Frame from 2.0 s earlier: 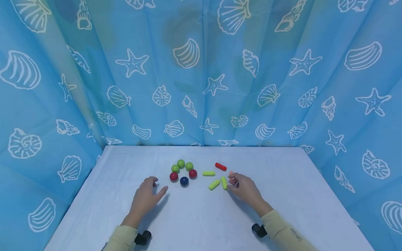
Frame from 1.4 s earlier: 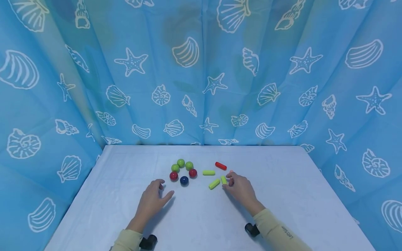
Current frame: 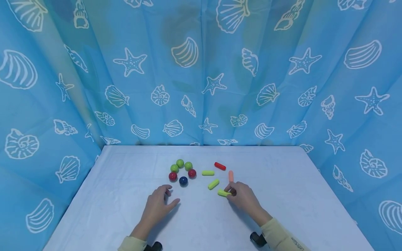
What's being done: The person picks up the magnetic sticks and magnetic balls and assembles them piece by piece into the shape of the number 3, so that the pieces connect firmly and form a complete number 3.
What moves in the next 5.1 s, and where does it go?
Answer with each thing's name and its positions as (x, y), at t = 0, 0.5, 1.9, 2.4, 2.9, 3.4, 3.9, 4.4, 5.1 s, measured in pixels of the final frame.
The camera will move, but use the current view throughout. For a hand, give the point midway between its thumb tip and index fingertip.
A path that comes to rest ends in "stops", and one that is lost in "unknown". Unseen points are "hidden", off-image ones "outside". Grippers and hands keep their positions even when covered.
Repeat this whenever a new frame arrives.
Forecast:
lime green magnetic stick: (224, 193) (218, 199) (200, 205) (195, 207) stops
dark blue magnetic ball: (183, 181) (183, 181) (183, 181) (183, 181) (183, 181) (183, 181) (183, 181) (184, 181) (191, 188)
left hand: (180, 191) (185, 193) (197, 201) stops
right hand: (229, 192) (223, 196) (206, 203) (201, 204) (201, 204) (197, 190) (190, 179) (187, 179) (194, 186)

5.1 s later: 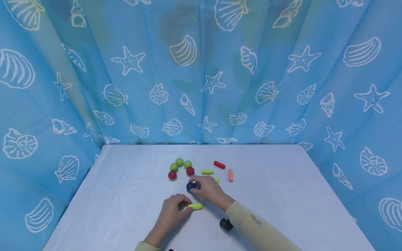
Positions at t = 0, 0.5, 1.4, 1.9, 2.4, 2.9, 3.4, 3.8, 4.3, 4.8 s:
dark blue magnetic ball: (190, 187) (201, 194) (206, 203) stops
left hand: (196, 202) (196, 202) (195, 202) (195, 202) (195, 202) (188, 194) (178, 184) (175, 174) (177, 172) (178, 174)
right hand: (194, 185) (203, 192) (209, 200) stops

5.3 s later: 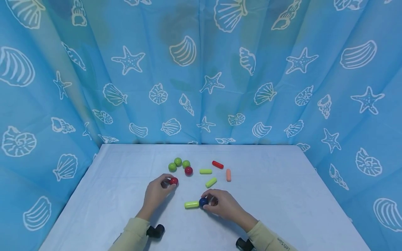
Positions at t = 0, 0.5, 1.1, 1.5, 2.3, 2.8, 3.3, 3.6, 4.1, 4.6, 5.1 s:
red magnetic ball: (174, 182) (177, 189) (178, 197) (179, 201) (179, 201) (179, 202) hidden hidden hidden hidden hidden
left hand: (179, 179) (181, 187) (183, 194) (183, 198) (185, 198) (188, 195) (201, 194) (204, 195) stops
right hand: (205, 200) (206, 200) (206, 199) (206, 200) (206, 197) (206, 197) (207, 197) (207, 197) (207, 197) (212, 188) (213, 180)

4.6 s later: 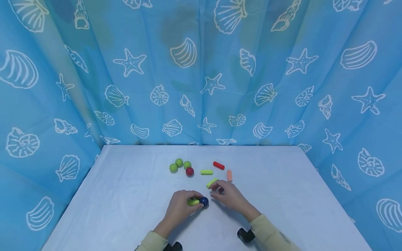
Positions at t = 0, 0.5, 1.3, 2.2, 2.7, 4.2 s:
lime green magnetic stick: (212, 183) (213, 183) (211, 185) (209, 189) (205, 188) (203, 189)
right hand: (213, 189) (214, 180) (211, 183) (209, 187) (207, 183) (206, 184)

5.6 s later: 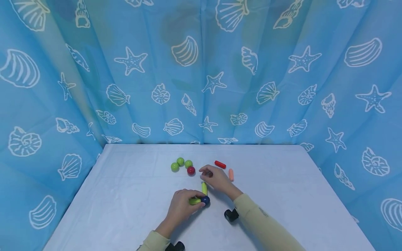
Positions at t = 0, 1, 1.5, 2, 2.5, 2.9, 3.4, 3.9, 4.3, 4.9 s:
red magnetic ball: (191, 170) (191, 170) (191, 171) (196, 173) (202, 172) (204, 175) (204, 179) stops
right hand: (203, 172) (195, 168) (194, 169) (199, 171) (204, 171) (207, 173) stops

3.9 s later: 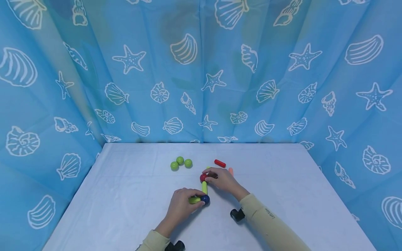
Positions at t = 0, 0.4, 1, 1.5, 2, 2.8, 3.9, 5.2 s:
lime green magnetic stick: (206, 170) (206, 170) (209, 170) (211, 169) (211, 172) (213, 175) (207, 166) (205, 170)
right hand: (207, 175) (207, 175) (208, 173) (215, 168) (214, 170) (214, 174) (209, 164) (209, 168)

